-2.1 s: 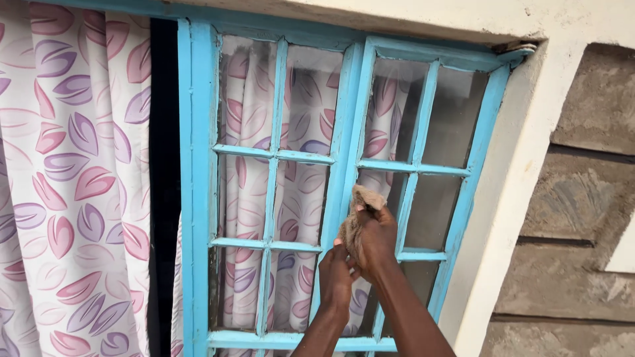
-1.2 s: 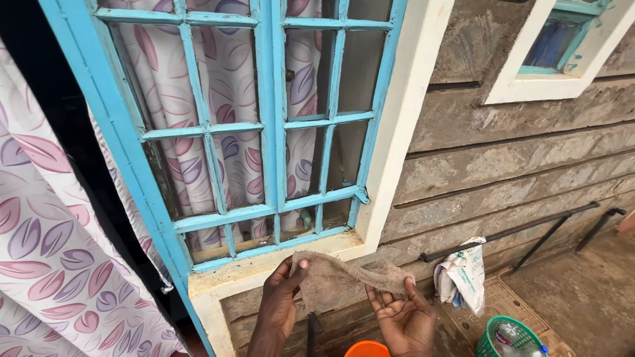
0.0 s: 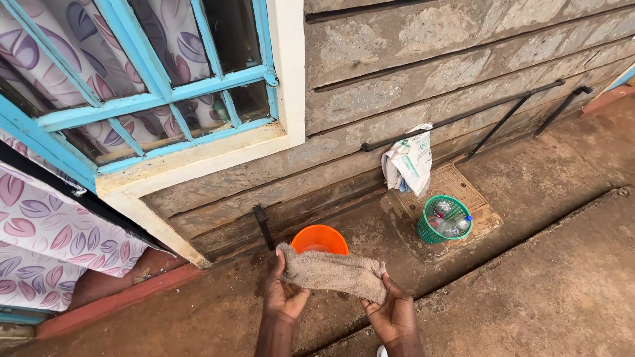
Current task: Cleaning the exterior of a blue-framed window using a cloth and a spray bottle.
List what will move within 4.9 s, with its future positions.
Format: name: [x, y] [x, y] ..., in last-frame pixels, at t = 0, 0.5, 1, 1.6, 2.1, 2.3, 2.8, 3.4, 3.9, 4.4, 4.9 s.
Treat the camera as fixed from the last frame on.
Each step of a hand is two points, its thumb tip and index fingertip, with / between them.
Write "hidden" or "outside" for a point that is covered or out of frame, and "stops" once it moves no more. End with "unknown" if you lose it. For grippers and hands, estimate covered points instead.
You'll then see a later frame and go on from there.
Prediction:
brown cleaning cloth: [332, 272] [320, 277] [313, 272] [306, 242] [299, 243] [296, 238] [288, 227] [290, 222] [283, 226] [249, 266] [194, 347]
orange plastic bucket: [319, 243] [319, 243] [319, 243] [319, 243] [319, 243] [319, 243] [319, 243] [318, 232] [314, 236] [293, 260] [251, 306]
left hand: [276, 253]/[285, 252] [276, 260]/[283, 263] [280, 256]/[277, 257] [296, 234]/[287, 228] [269, 244]/[265, 243] [272, 235]/[268, 233] [290, 242]/[284, 236] [288, 231]/[283, 228] [279, 231]/[277, 234] [235, 276]/[248, 275] outside/[198, 356]
right hand: [387, 277]/[377, 270] [362, 278]/[363, 274] unknown

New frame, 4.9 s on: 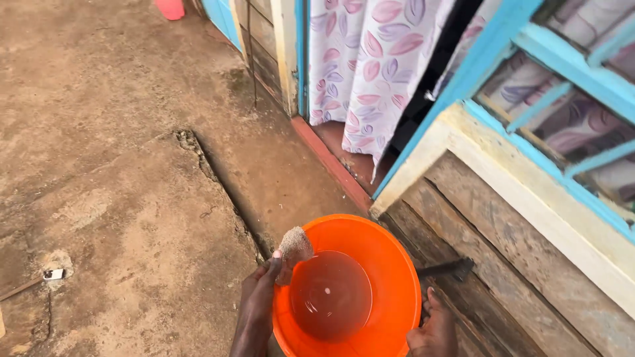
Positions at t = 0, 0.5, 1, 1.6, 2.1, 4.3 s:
brown cleaning cloth: [293, 252] [180, 190] [82, 156] [46, 69] [17, 11] outside
orange plastic bucket: [343, 290] [204, 220] [114, 154] [79, 60] [44, 3] outside
left hand: [275, 253]/[285, 258] [160, 201]/[174, 200] [51, 153]/[79, 164] [19, 72]/[41, 81] outside/[13, 20] outside
right hand: [435, 290]/[420, 294] [333, 210]/[332, 217] [232, 129]/[229, 142] [174, 54]/[174, 66] outside/[135, 13] [192, 41]/[187, 46]

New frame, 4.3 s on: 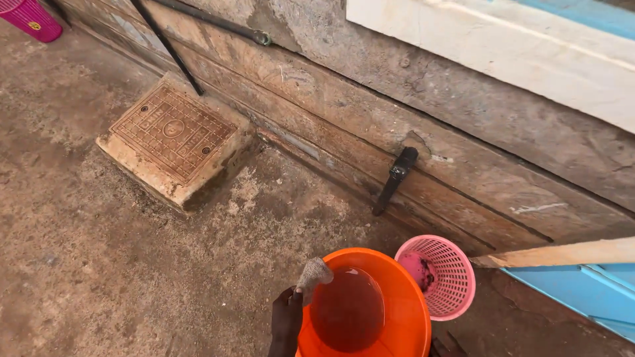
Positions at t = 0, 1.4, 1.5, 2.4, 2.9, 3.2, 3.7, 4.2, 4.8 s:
brown cleaning cloth: [314, 278] [346, 217] stops
orange plastic bucket: [359, 306] [368, 245] stops
left hand: [298, 286]/[300, 290] [386, 323]/[427, 317] outside/[468, 352] unknown
right hand: [449, 329]/[431, 334] outside outside unknown

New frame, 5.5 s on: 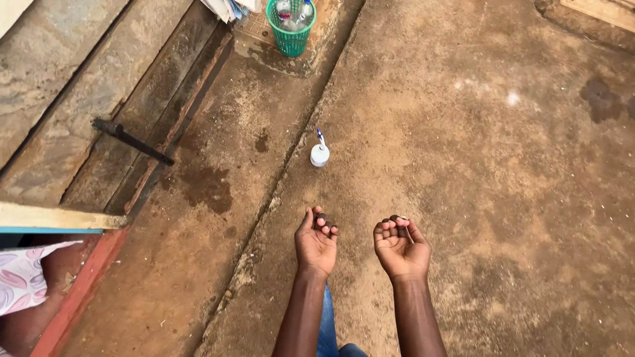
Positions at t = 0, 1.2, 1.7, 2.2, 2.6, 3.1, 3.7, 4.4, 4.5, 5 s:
white spray bottle with blue nozzle: [319, 154] [306, 163] [298, 142] [286, 169] [234, 243] outside outside outside hidden hidden
left hand: [308, 206]/[316, 208] [304, 166]/[315, 168] [302, 153]/[306, 151] [299, 157]/[271, 156] [230, 227]/[238, 226] outside outside outside outside unknown
right hand: [408, 223]/[406, 224] [306, 155]/[305, 154] [302, 140]/[300, 140] [287, 164]/[284, 160] [262, 263]/[188, 221] outside outside unknown

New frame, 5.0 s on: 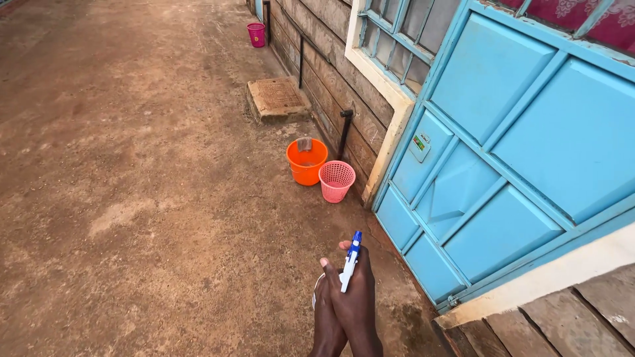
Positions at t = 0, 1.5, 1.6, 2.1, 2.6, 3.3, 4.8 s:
white spray bottle with blue nozzle: [344, 272] [324, 118] [326, 125] [314, 179] [313, 184] [319, 193] [327, 190]
light pink perforated basket: [336, 180] [336, 180] [336, 180] [336, 180] [336, 180] [336, 180] [356, 198]
left hand: [358, 287]/[347, 277] [324, 123]/[331, 128] [330, 134]/[333, 136] unknown
right hand: [324, 259]/[344, 244] [315, 104]/[334, 104] [317, 112]/[338, 111] [319, 184]/[327, 184] [311, 187]/[320, 188] [317, 190]/[323, 194] [339, 207]/[341, 210]

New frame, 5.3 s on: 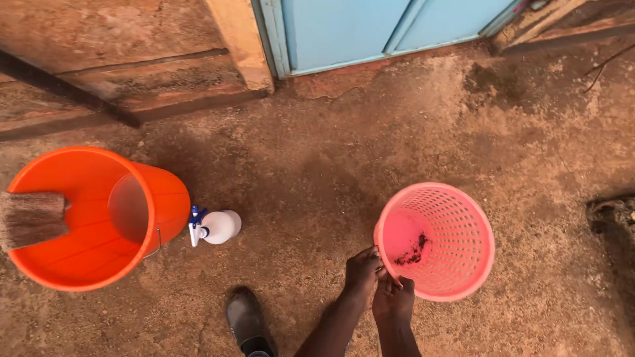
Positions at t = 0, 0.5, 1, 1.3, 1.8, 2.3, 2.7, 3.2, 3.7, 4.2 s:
white spray bottle with blue nozzle: [216, 226] [216, 226] [216, 226] [216, 226] [216, 243] [201, 236] [95, 234] hidden hidden hidden
light pink perforated basket: [433, 241] [442, 261] [442, 261] [442, 261] [442, 261] [442, 261] [442, 261] hidden hidden hidden
left hand: [377, 256]/[379, 246] [372, 256]/[373, 250] [266, 256]/[276, 247] [226, 270]/[219, 269] [228, 265]/[227, 249] [208, 269]/[187, 256] [118, 243]/[126, 201] unknown
right hand: [401, 273]/[396, 267] [398, 270]/[379, 267] [322, 234]/[305, 237] [251, 247]/[248, 246] [222, 254]/[233, 237] [205, 253]/[215, 217] outside/[99, 175] unknown

